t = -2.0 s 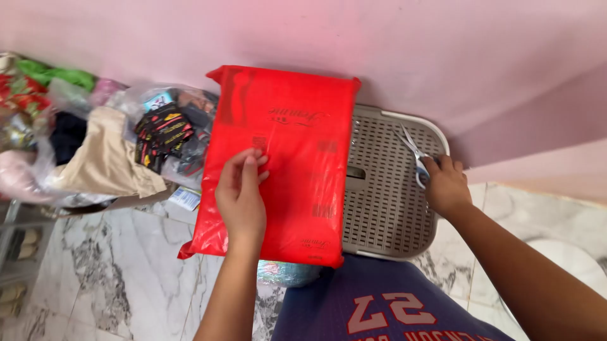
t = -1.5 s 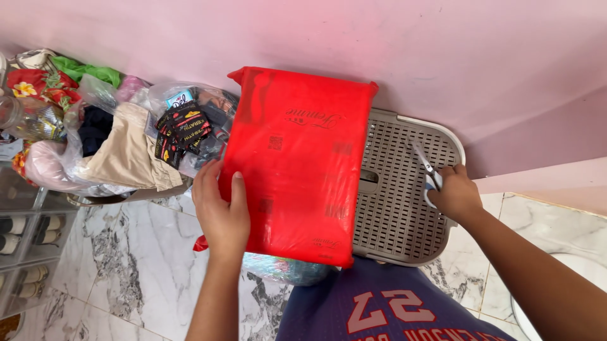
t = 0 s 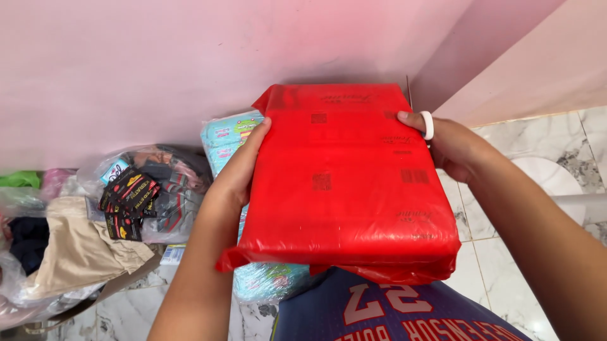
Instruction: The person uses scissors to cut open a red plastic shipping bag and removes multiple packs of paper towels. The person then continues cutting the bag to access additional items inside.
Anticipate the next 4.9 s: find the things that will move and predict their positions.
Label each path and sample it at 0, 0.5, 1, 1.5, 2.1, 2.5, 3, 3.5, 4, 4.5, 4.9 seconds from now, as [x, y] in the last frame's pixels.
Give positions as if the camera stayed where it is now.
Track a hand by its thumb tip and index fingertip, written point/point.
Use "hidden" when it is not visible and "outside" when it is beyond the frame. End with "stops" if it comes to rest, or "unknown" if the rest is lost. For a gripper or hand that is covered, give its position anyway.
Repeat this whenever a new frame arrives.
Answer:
red plastic shipping bag: [343, 178] [349, 184] [343, 172] [355, 146] [362, 133] [385, 132] [388, 132] [380, 134] [373, 125] [368, 126] [371, 130]
white and blue handled scissors: [427, 127] [423, 177] [422, 153] [380, 114] [398, 103] [430, 108] [421, 109] [420, 123] [420, 173] [424, 167] [412, 172]
left hand: [267, 118]/[289, 123] [267, 120]/[287, 115] [282, 105]/[290, 107] [325, 127]/[288, 91] [337, 138]/[335, 132] [362, 114]/[361, 116] [395, 131]/[376, 101] [374, 134]/[369, 123] [361, 124]/[359, 121] [349, 126]/[351, 126] [354, 129]/[357, 129]
right hand: [402, 112]/[392, 128] [401, 173]/[382, 171] [404, 175]/[412, 155] [360, 147]/[383, 102] [376, 128]/[387, 94] [405, 134]/[417, 103] [402, 141]/[416, 102] [403, 158]/[422, 116] [440, 195]/[418, 191] [458, 173]/[416, 189] [435, 187]/[401, 191]

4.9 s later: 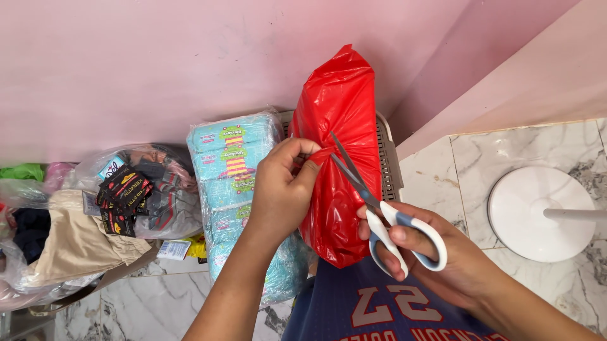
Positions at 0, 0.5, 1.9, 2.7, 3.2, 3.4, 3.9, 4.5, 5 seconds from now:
red plastic shipping bag: [338, 156] [338, 157] [328, 164] [329, 166] [337, 136] [359, 130] [368, 160] [359, 164] [368, 168]
white and blue handled scissors: [376, 205] [379, 209] [373, 204] [370, 191] [395, 157] [388, 184] [394, 201] [387, 220] [385, 203]
left hand: [319, 156]/[322, 156] [310, 155]/[315, 157] [284, 163]/[293, 160] [282, 170]/[291, 168] [295, 114]/[302, 108] [308, 102]/[317, 98] [323, 153]/[329, 149] [303, 159]/[303, 156] [312, 177]/[313, 166]
right hand: [394, 226]/[365, 222] [409, 227]/[365, 218] [412, 228]/[375, 227] [396, 215]/[368, 199] [423, 184]/[380, 167] [435, 234]/[371, 195] [415, 237]/[383, 211] [415, 259]/[377, 233] [411, 208]/[377, 222]

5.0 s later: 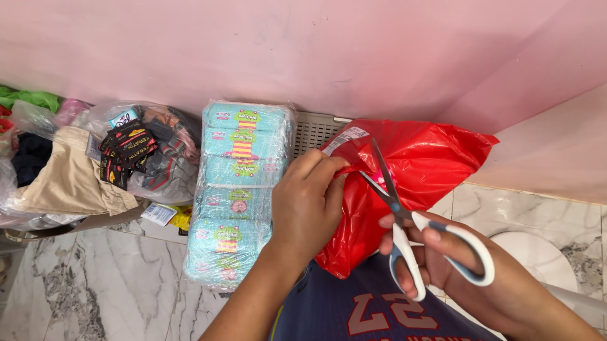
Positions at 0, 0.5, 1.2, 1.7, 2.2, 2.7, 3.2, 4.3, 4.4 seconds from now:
red plastic shipping bag: [394, 180] [388, 186] [399, 191] [406, 198] [398, 163] [278, 149] [263, 165] [272, 169] [272, 171]
white and blue handled scissors: [402, 216] [395, 207] [393, 215] [403, 207] [394, 189] [297, 185] [314, 227] [326, 216] [329, 218]
left hand: [338, 174]/[343, 164] [350, 191]/[354, 177] [337, 188]/[338, 181] [373, 209]/[378, 193] [353, 169]/[355, 157] [266, 184]/[268, 167] [278, 212]/[274, 205] [285, 231]/[276, 227] [280, 234]/[272, 229]
right hand: [428, 225]/[388, 233] [417, 207]/[384, 227] [415, 214]/[381, 231] [433, 210]/[385, 222] [439, 218]/[372, 203] [312, 212]/[295, 206] [326, 247]/[304, 236] [334, 239]/[323, 235] [336, 242]/[324, 231]

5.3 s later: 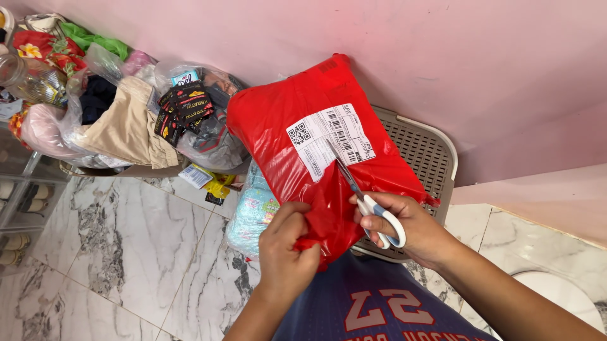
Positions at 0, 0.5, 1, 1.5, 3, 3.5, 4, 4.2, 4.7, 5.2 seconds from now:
red plastic shipping bag: [321, 159] [322, 164] [318, 162] [320, 162] [315, 173] [303, 175] stops
white and blue handled scissors: [358, 192] [362, 193] [359, 194] [350, 185] [328, 141] [321, 140] [316, 149] [315, 152] [320, 147] [322, 147]
left hand: [310, 237]/[302, 233] [277, 204]/[250, 167] [325, 168]/[313, 157] [319, 177]/[316, 171] [264, 194]/[261, 199] [218, 168]/[219, 173] [274, 159]/[256, 133] [284, 140]/[274, 121] [276, 125]/[273, 124] [272, 129]/[269, 127]
right hand: [362, 221]/[352, 206] [368, 222]/[356, 202] [363, 224]/[351, 203] [352, 213]/[342, 193] [331, 162]/[324, 151] [324, 166]/[316, 149] [316, 172]/[308, 158] [318, 177]/[310, 161] [322, 171]/[317, 162] [324, 170]/[319, 160]

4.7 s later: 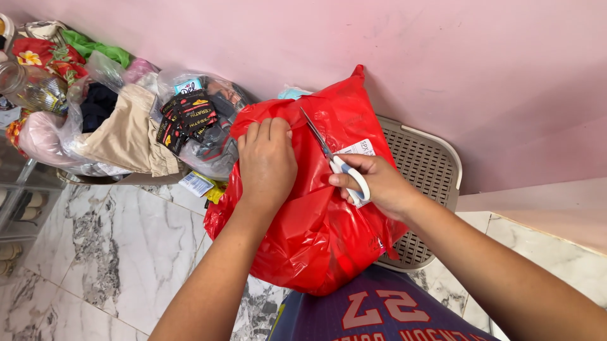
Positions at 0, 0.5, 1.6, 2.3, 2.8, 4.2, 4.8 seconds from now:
white and blue handled scissors: [330, 155] [332, 155] [324, 148] [321, 141] [334, 153] [345, 158] [350, 162]
left hand: [288, 132]/[285, 132] [284, 136]/[281, 134] [284, 137]/[283, 134] [287, 139]/[286, 136] [258, 141]/[254, 129] [295, 148]/[288, 150] [238, 159]/[240, 161]
right hand: [332, 179]/[326, 170] [334, 178]/[329, 168] [324, 166]/[321, 162] [321, 161]/[317, 152] [335, 170]/[331, 164] [346, 182]/[338, 168] [351, 185]/[344, 172]

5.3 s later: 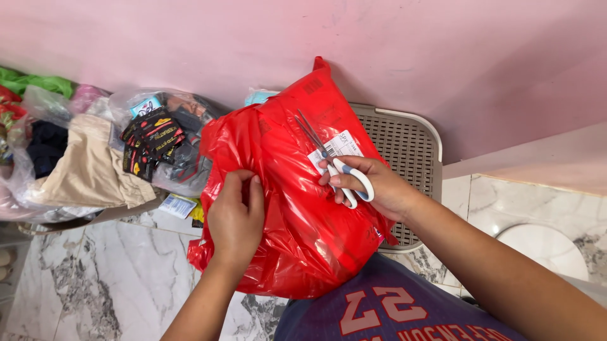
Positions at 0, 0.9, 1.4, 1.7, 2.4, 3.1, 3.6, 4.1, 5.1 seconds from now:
red plastic shipping bag: [294, 186] [295, 184] [292, 186] [293, 189] [291, 191] [286, 187] [284, 188] [289, 194] [290, 198]
white and blue handled scissors: [328, 157] [326, 157] [323, 166] [323, 166] [323, 167] [321, 159] [326, 164] [330, 167] [319, 168]
left hand: [256, 179]/[251, 176] [243, 166]/[242, 168] [192, 193]/[195, 196] [196, 192]/[197, 194] [246, 181]/[210, 163] [275, 178]/[235, 154] [262, 179]/[241, 159] [247, 184]/[233, 161] [253, 128]/[244, 123]
right hand: [334, 178]/[321, 166] [333, 180]/[321, 167] [332, 196]/[322, 168] [328, 192]/[317, 172] [328, 191]/[319, 174] [321, 180]/[315, 167] [331, 190]/[321, 169] [335, 197]/[328, 170] [322, 197]/[317, 171]

